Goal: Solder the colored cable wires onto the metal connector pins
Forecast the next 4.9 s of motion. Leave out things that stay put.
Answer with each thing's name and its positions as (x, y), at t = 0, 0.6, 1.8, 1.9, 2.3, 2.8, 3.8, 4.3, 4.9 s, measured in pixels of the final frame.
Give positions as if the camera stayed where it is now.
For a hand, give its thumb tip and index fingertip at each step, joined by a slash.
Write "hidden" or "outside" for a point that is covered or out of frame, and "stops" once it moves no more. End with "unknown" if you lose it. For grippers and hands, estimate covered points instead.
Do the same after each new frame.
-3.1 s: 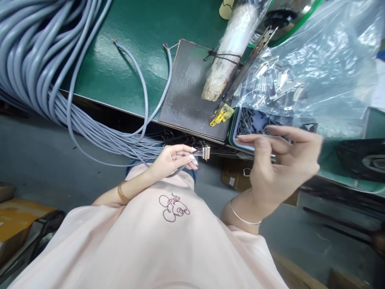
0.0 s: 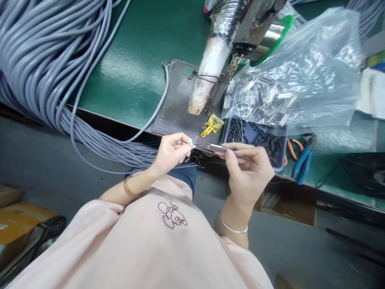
gray cable with colored wire ends: (189, 145) (194, 150) (176, 146) (161, 146) (159, 148) (186, 138) (191, 129) stops
metal multi-pin connector: (218, 149) (202, 141) (220, 143) (223, 145) (212, 147) (199, 137) (205, 129) stops
left hand: (194, 146)/(188, 148) (199, 152)/(195, 153) (186, 147)/(176, 148) (169, 147)/(161, 147) (167, 150)/(160, 148) (197, 140)/(186, 140) (200, 131)/(190, 132) stops
right hand: (223, 150)/(229, 157) (204, 151)/(201, 149) (223, 155)/(222, 152) (224, 156)/(226, 156) (212, 154)/(216, 157) (204, 149)/(206, 152) (207, 138)/(207, 141) (205, 140)/(210, 146) (204, 138)/(207, 142)

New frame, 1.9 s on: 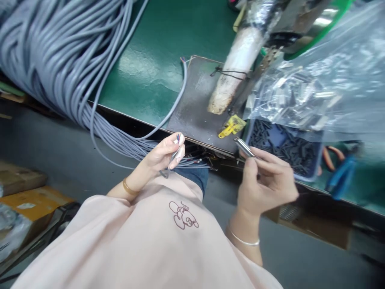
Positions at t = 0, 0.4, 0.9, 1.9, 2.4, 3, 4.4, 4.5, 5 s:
gray cable with colored wire ends: (177, 144) (174, 147) (203, 137) (210, 128) (209, 131) (210, 129) (207, 133) (207, 134) (208, 139)
metal multi-pin connector: (245, 148) (232, 149) (217, 137) (225, 129) (223, 132) (225, 129) (222, 128) (222, 128) (221, 135)
left hand: (186, 146)/(176, 145) (184, 149)/(175, 147) (216, 140)/(203, 139) (220, 131)/(208, 131) (219, 134)/(208, 134) (220, 133)/(209, 133) (215, 133)/(205, 135) (215, 134)/(205, 135) (217, 140)/(213, 141)
right hand: (244, 159)/(247, 159) (231, 156)/(236, 160) (222, 150)/(225, 154) (226, 139)/(227, 141) (224, 141)/(230, 147) (224, 139)/(227, 143) (224, 137)/(228, 143) (223, 138)/(226, 142) (226, 141)/(229, 148)

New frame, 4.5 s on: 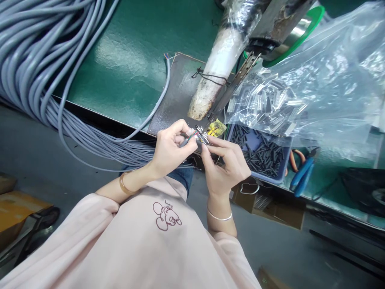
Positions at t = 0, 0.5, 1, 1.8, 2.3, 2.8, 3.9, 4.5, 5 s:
gray cable with colored wire ends: (187, 140) (188, 145) (188, 140) (187, 139) (187, 148) (183, 148) (188, 140) (191, 147) (190, 161)
metal multi-pin connector: (202, 135) (200, 141) (201, 135) (201, 137) (198, 149) (193, 146) (204, 134) (205, 142) (200, 154)
thin metal pick: hidden hidden hidden hidden (240, 141) (234, 151) hidden hidden hidden
left hand: (195, 140)/(185, 141) (196, 148)/(193, 148) (194, 142)/(188, 145) (194, 143)/(187, 145) (191, 156)/(191, 153) (191, 153)/(183, 149) (198, 141)/(192, 143) (196, 156)/(194, 146) (193, 173)/(193, 154)
right hand: (203, 145)/(206, 150) (206, 148)/(208, 155) (202, 145)/(205, 149) (201, 145)/(205, 151) (230, 156)/(228, 152) (226, 170)/(247, 163) (204, 143)/(206, 150) (207, 150)/(210, 156) (201, 164)/(200, 168)

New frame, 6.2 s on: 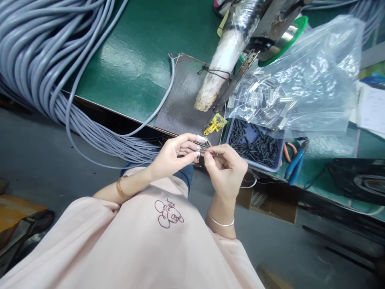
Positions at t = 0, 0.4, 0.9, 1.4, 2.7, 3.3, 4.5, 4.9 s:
gray cable with colored wire ends: (196, 151) (197, 152) (196, 147) (194, 145) (193, 129) (192, 128) (191, 134) (192, 130)
metal multi-pin connector: (203, 144) (205, 146) (204, 144) (201, 140) (206, 120) (206, 120) (206, 127) (206, 123)
thin metal pick: hidden hidden (226, 147) hidden (223, 115) (223, 115) (235, 129) (231, 121)
left hand: (201, 160)/(204, 143) (201, 160)/(208, 148) (206, 155)/(194, 151) (202, 149)/(191, 146) (203, 128)/(198, 129) (203, 127)/(196, 128) (200, 136)/(195, 137) (200, 132)/(194, 132)
right hand: (205, 153)/(203, 157) (204, 151)/(205, 156) (229, 154)/(230, 154) (208, 148)/(210, 151) (209, 134)/(213, 140) (210, 131)/(212, 137) (241, 143)/(246, 136) (209, 137)/(211, 139)

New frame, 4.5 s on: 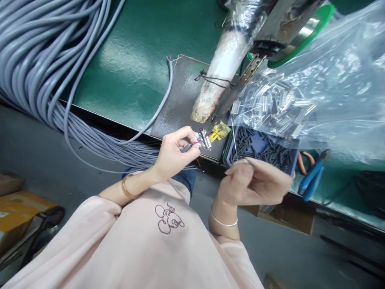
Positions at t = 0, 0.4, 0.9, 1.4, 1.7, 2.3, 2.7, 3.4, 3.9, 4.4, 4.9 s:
gray cable with colored wire ends: (188, 146) (188, 142) (189, 141) (188, 142) (188, 144) (190, 143) (190, 142) (193, 153) (192, 169) (182, 152) (188, 146)
metal multi-pin connector: (205, 139) (204, 135) (205, 134) (204, 133) (205, 137) (203, 136) (207, 134) (207, 158) (205, 163) (195, 151) (200, 142)
thin metal pick: (235, 146) (231, 136) (226, 125) (220, 129) (238, 145) hidden hidden (215, 143) hidden hidden hidden
left hand: (197, 148)/(192, 149) (198, 144)/(191, 144) (199, 142)/(193, 142) (200, 142)/(194, 143) (197, 146)/(190, 144) (198, 145)/(192, 144) (201, 142)/(196, 143) (205, 162)/(194, 155) (197, 176)/(194, 170) (193, 158)/(181, 154) (196, 152)/(188, 149)
right hand: (241, 163)/(247, 156) (207, 150)/(209, 153) (207, 149)/(210, 156) (204, 146)/(208, 150) (239, 164)/(237, 158) (206, 149)/(208, 155) (205, 146)/(209, 149) (205, 160)/(209, 166) (210, 158)/(216, 166) (237, 167)/(246, 162) (204, 155)/(206, 161)

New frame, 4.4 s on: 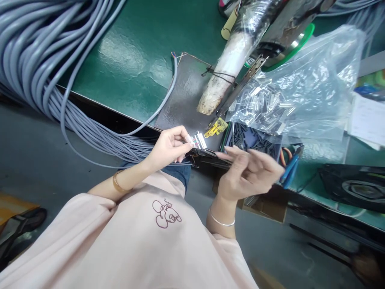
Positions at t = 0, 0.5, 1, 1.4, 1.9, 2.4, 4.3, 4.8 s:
gray cable with colored wire ends: (187, 143) (192, 137) (193, 132) (193, 133) (194, 133) (192, 145) (191, 153) (190, 150)
metal multi-pin connector: (199, 141) (203, 134) (208, 126) (209, 127) (210, 124) (207, 140) (211, 147) (207, 140)
small black heat-shrink sleeve: hidden hidden hidden hidden hidden hidden (270, 142) (202, 153)
left hand: (197, 148)/(185, 144) (200, 143)/(192, 140) (200, 134)/(196, 135) (200, 134)/(197, 136) (201, 131)/(199, 136) (198, 145)/(196, 149) (200, 154)/(197, 156) (199, 147)/(195, 151)
right hand: (237, 154)/(247, 149) (206, 146)/(208, 151) (210, 137)/(213, 144) (209, 137)/(214, 145) (207, 135)/(211, 139) (210, 141)/(215, 147) (259, 136)/(259, 141) (203, 156)/(203, 155)

